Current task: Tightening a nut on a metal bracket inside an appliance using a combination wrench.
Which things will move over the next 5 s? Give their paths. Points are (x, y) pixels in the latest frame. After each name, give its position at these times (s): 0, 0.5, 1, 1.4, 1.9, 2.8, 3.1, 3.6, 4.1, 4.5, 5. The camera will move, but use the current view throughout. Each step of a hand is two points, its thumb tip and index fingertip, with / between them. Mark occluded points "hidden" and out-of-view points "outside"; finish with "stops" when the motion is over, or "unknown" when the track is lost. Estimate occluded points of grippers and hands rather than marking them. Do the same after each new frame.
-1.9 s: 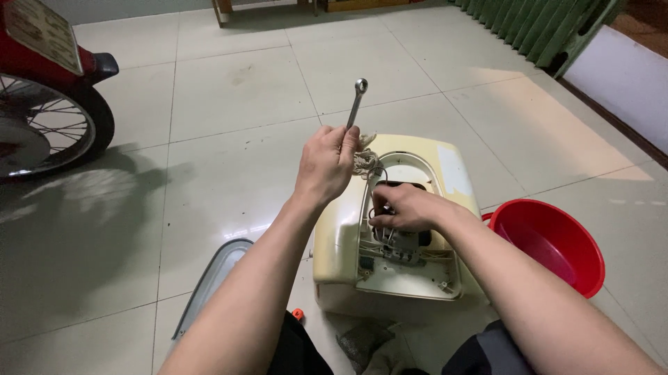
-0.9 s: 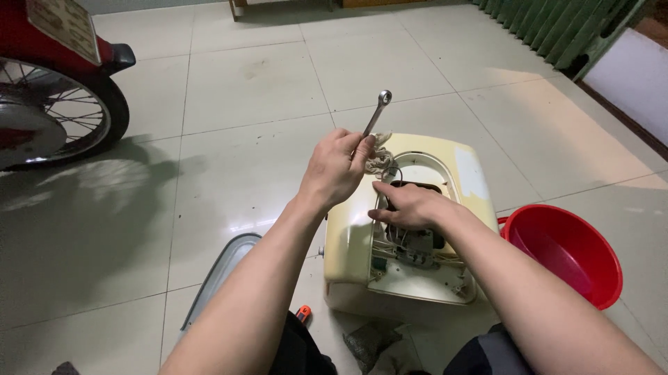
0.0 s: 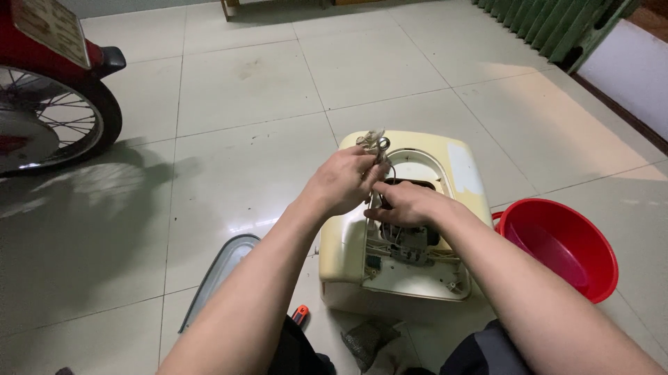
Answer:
silver combination wrench: (378, 162) (377, 161) (378, 162) (378, 162) (378, 168) (381, 188) (375, 195) (371, 200) (359, 213) (359, 204) (360, 202)
left hand: (383, 164)/(374, 180) (380, 165)/(373, 179) (380, 164)/(375, 180) (380, 164)/(374, 178) (383, 168)/(379, 183) (385, 187)/(373, 202) (384, 192)/(375, 207) (382, 195)/(371, 212) (384, 206)/(373, 215) (382, 192)/(371, 204) (381, 189)/(369, 199)
right hand: (371, 213)/(373, 193) (369, 212)/(371, 193) (368, 211)/(369, 188) (367, 210)/(373, 186) (366, 210)/(377, 193) (362, 215)/(386, 217) (365, 216)/(385, 217) (371, 220)/(386, 223) (377, 214)/(373, 206) (366, 218)/(385, 218) (364, 220)/(389, 219)

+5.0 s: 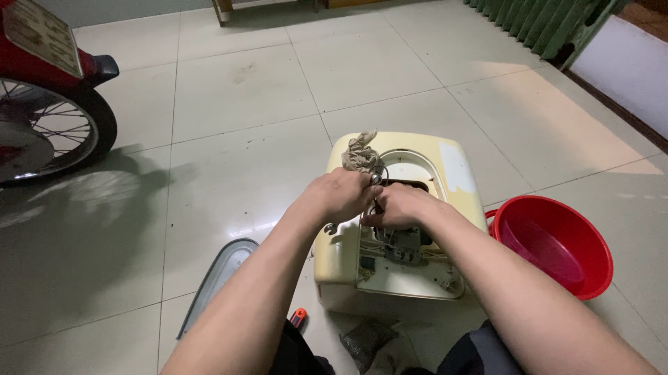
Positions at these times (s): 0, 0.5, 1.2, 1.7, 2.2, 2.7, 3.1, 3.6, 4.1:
silver combination wrench: (355, 202) (357, 201) (357, 204) (357, 211) (357, 212) (355, 214) stops
left hand: (375, 189)/(364, 199) (374, 187)/(365, 198) (376, 192)/(367, 202) (379, 200)/(370, 210) (380, 201)/(370, 211) (378, 205)/(370, 214) (378, 206)/(371, 215) (381, 208)/(371, 216) (381, 211)/(373, 219)
right hand: (360, 220)/(385, 218) (362, 220)/(385, 216) (361, 220)/(381, 219) (364, 220)/(376, 221) (367, 221)/(381, 222) (371, 221)/(380, 216) (373, 220)/(377, 214) (377, 216)/(374, 214) (374, 220)/(377, 213)

